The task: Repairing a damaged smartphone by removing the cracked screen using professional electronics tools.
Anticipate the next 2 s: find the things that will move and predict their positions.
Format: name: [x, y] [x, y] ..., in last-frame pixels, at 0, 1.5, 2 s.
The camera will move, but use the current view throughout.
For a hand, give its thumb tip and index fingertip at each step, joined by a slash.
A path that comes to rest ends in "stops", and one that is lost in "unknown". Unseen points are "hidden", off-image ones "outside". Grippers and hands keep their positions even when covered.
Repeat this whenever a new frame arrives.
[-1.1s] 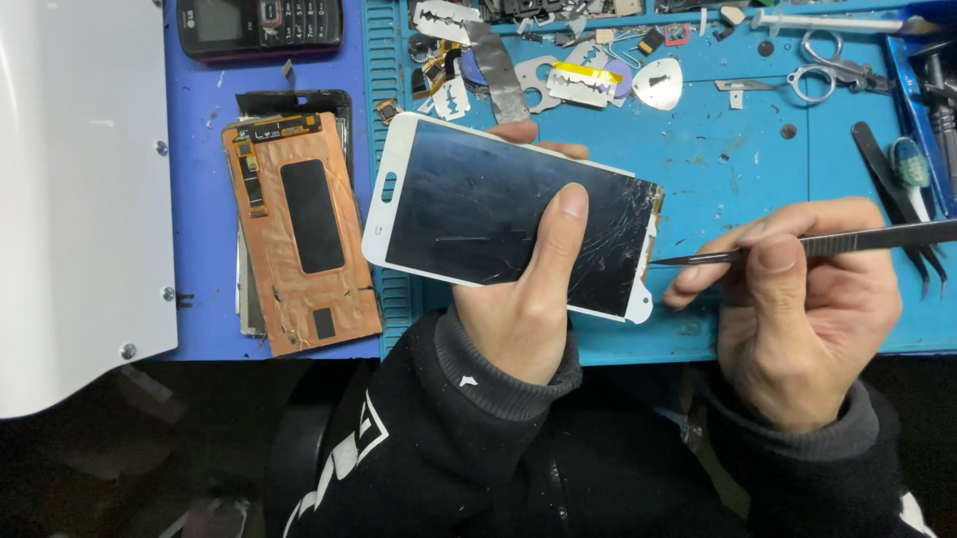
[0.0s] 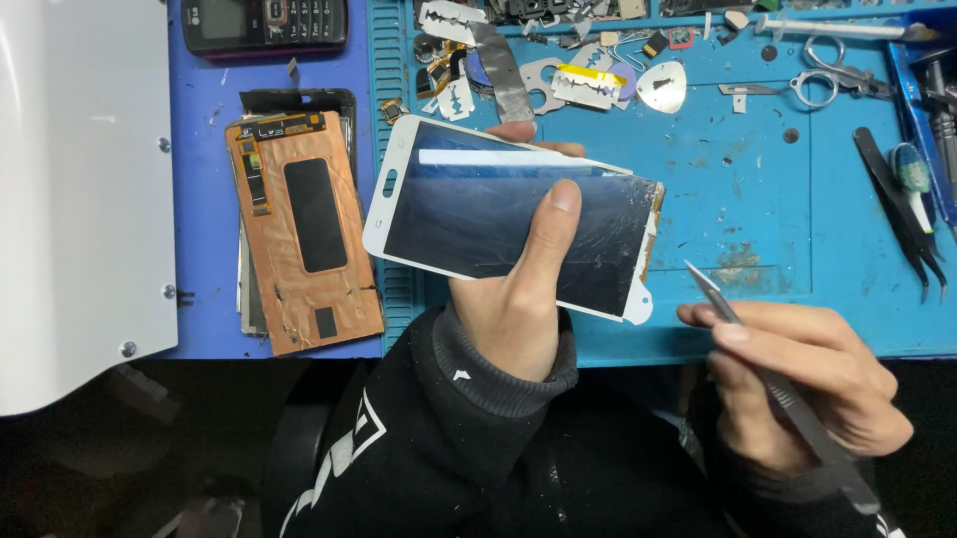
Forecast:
straight metal tweezers: [782, 389] [758, 392] [760, 393]
left hand: [572, 197]/[525, 129] [582, 201]/[534, 134] [590, 212]/[552, 151]
right hand: [705, 350]/[728, 334] [685, 356]/[716, 332] [676, 341]/[707, 331]

